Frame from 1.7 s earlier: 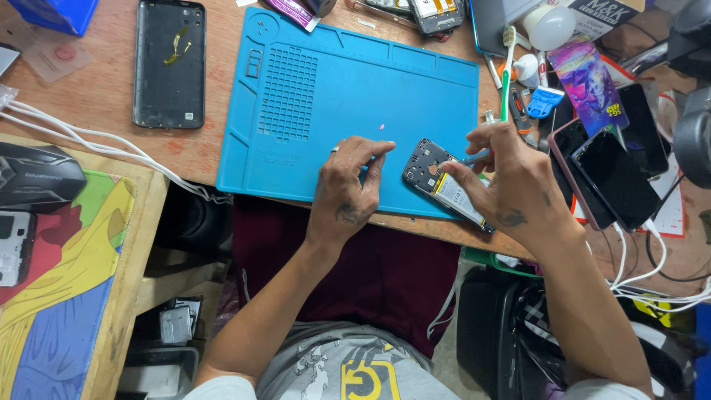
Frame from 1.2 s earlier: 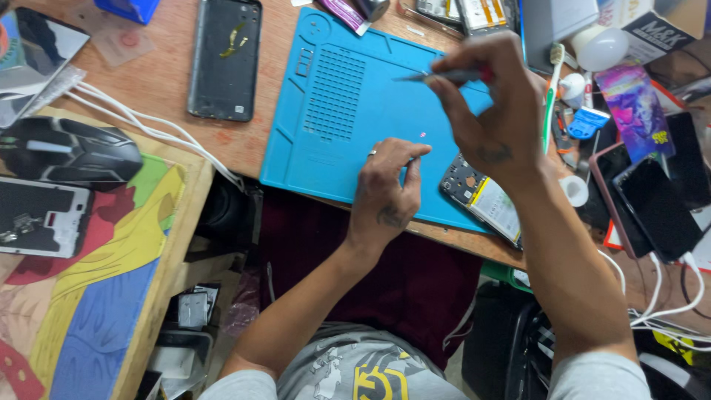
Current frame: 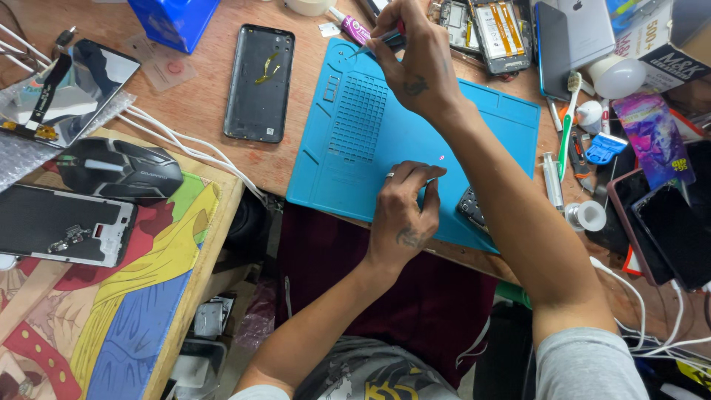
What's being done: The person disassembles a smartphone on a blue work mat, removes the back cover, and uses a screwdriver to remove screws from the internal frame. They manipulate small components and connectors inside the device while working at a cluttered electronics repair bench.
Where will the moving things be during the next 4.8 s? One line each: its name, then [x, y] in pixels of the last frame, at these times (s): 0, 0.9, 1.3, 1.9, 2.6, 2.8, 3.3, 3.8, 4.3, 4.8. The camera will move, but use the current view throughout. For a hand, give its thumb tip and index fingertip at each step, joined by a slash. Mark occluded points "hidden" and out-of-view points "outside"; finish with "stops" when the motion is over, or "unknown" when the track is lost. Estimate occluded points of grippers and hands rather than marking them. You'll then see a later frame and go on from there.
silver precision screwdriver with red cap: [388, 38] [378, 42] [406, 51] [377, 42] [392, 43] [425, 43] [508, 99] [551, 132] [616, 213] [599, 218]
opened smartphone with exposed battery: [475, 217] [475, 217] [475, 217] [475, 217] [475, 217] [475, 217] [475, 217] [475, 217] [526, 231] [513, 221]
left hand: [432, 184]/[443, 172] [429, 183]/[438, 169] [430, 173]/[432, 160] [425, 176]/[432, 159] [425, 169]/[432, 156] [389, 103]/[389, 97] [353, 62]/[349, 53] [365, 43]/[357, 48] [517, 188]/[510, 187] [511, 190]/[502, 188]
right hand: [369, 41]/[384, 23] [363, 43]/[376, 26] [392, 54]/[411, 37] [366, 43]/[381, 28] [381, 44]/[396, 29] [413, 48]/[431, 29] [493, 99]/[520, 88] [533, 131]/[567, 123] [605, 211]/[646, 204] [588, 221]/[612, 209]

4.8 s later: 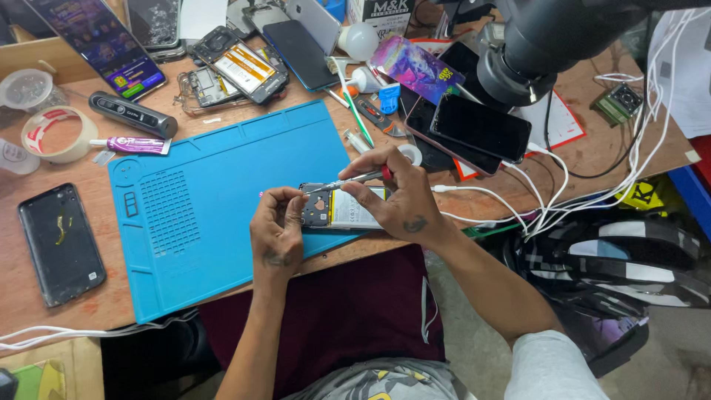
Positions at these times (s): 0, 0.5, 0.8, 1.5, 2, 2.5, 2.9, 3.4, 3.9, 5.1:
silver precision screwdriver with red cap: [353, 180] [349, 178] [350, 181] [357, 181] [354, 181] [353, 187] [349, 191] [348, 194] [340, 184] [337, 177]
opened smartphone with exposed battery: [347, 208] [334, 209] [332, 209] [328, 212] [300, 224] [289, 231] [289, 228] [293, 226] [277, 234] [287, 228]
left hand: [302, 196]/[301, 196] [303, 198]/[300, 201] [307, 200]/[304, 203] [312, 207]/[306, 210] [311, 208]/[302, 210] [313, 211]/[301, 213] [312, 213]/[303, 215] [311, 215]/[304, 213] [298, 216]/[300, 194] [304, 218]/[309, 196]
right hand: [346, 188]/[358, 166] [345, 185]/[358, 162] [343, 188]/[354, 161] [348, 190]/[354, 156] [344, 184]/[351, 154] [341, 189]/[351, 161] [338, 193]/[346, 165] [337, 202]/[342, 170] [332, 188]/[335, 162] [326, 183]/[328, 157]

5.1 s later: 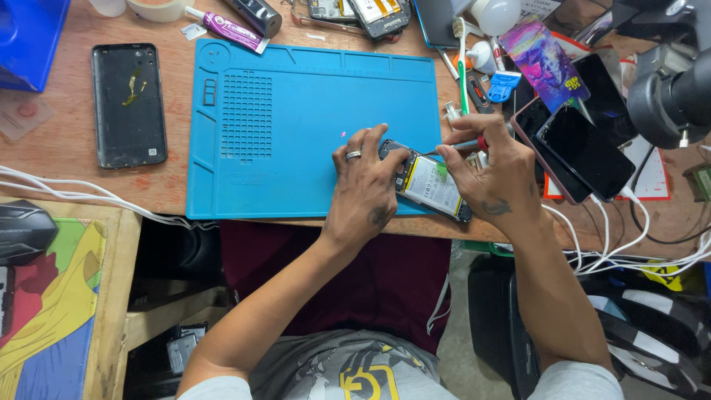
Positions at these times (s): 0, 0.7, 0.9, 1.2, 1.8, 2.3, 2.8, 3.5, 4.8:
silver precision screwdriver with red cap: [458, 147] [461, 148] [461, 149] [460, 149] [454, 149] [454, 148] [454, 148] [459, 149] [477, 137]
left hand: [391, 175]/[405, 155] [392, 182]/[411, 155] [396, 183]/[411, 157] [396, 178]/[411, 153] [406, 179]/[411, 152] stops
right hand: [441, 148]/[460, 122] [448, 148]/[470, 123] [448, 148]/[469, 122] [447, 148]/[468, 123] [441, 149]/[461, 123] [441, 148]/[461, 124] [443, 149]/[462, 124] [445, 148]/[466, 125] [469, 138]/[492, 118]

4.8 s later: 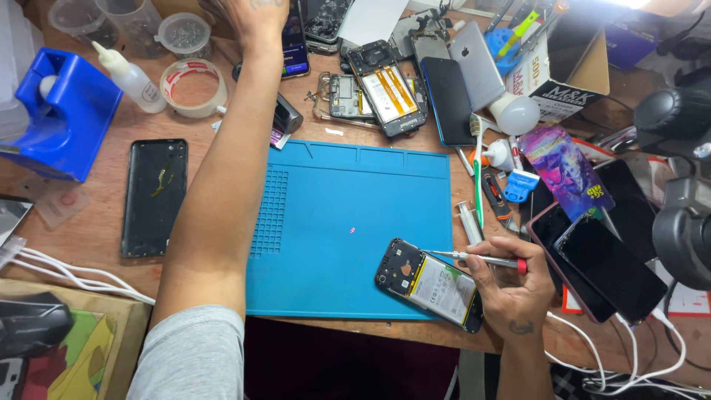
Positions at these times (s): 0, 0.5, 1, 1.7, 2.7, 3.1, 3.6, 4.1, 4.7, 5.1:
silver precision screwdriver with red cap: [480, 259] [479, 255] [481, 256] [484, 260] [497, 265] [496, 267] [489, 268] [476, 272] [466, 270] [464, 277]
right hand: [471, 258]/[496, 241] [473, 254]/[495, 239] [474, 255]/[496, 239] [478, 257]/[503, 242] [485, 260]/[510, 246] [486, 260]/[512, 246] [479, 263]/[503, 246] [461, 267]/[484, 248] [451, 271]/[463, 250] [446, 277]/[456, 259]

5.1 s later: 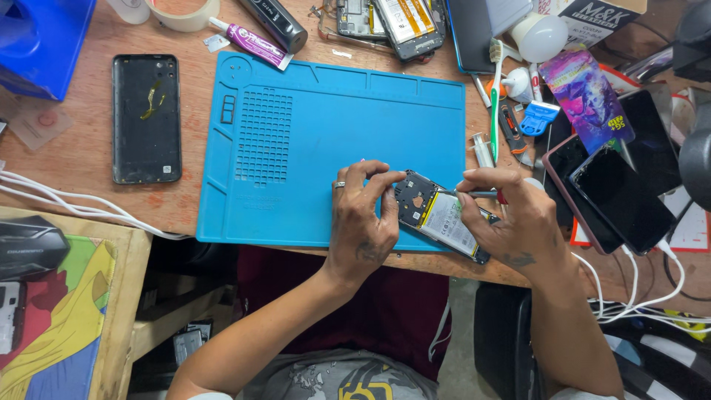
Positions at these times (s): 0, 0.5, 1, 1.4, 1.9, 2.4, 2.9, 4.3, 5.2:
silver precision screwdriver with red cap: [478, 193] [461, 193] [462, 188] [458, 191] [483, 149] [484, 157] [489, 153] [479, 165] [472, 170]
left hand: [390, 191]/[400, 177] [387, 193]/[399, 180] [386, 194]/[397, 182] [383, 189]/[391, 172] [230, 67]/[223, 60] [236, 64]/[226, 63] [229, 48]/[219, 52] [408, 183]/[408, 181] [410, 187]/[411, 185]
right hand: [459, 195]/[472, 173] [437, 189]/[451, 169] [447, 187]/[459, 171] [441, 195]/[460, 174] [464, 148]/[500, 134] [465, 153]/[498, 137] [470, 149]/[503, 129] [463, 165]/[489, 141] [457, 173]/[477, 151]

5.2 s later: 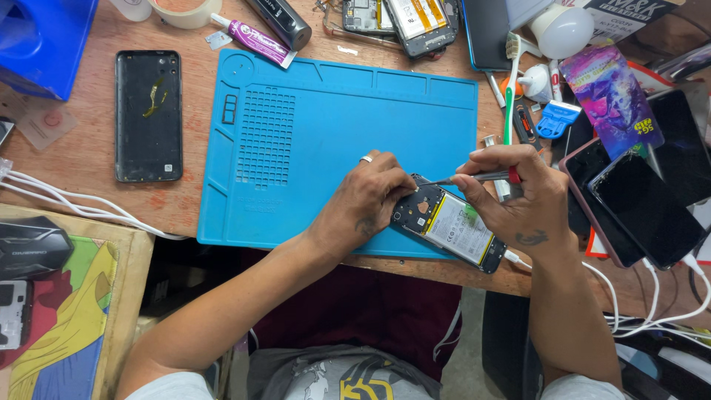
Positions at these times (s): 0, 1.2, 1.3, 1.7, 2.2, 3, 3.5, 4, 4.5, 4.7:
silver precision screwdriver with red cap: [473, 178] [443, 195] [440, 191] [436, 190] [435, 192] [466, 176] [464, 177] [472, 171] stops
opened smartphone with exposed battery: [449, 224] [439, 223] [439, 223] [439, 229] stops
left hand: [409, 192]/[411, 190] [406, 179]/[399, 176] [404, 178]/[399, 174] [402, 182]/[400, 174] [403, 186]/[404, 173] [403, 187]/[407, 177] [405, 187]/[408, 179] [405, 183]/[409, 170] [407, 186]/[410, 153] [407, 188]/[412, 160]
right hand: [458, 179]/[480, 158] [431, 208]/[446, 171] [429, 201]/[437, 167] [414, 186]/[420, 172] [415, 198]/[429, 174] [446, 180]/[477, 158] [445, 182]/[474, 158] [455, 176]/[488, 152] stops

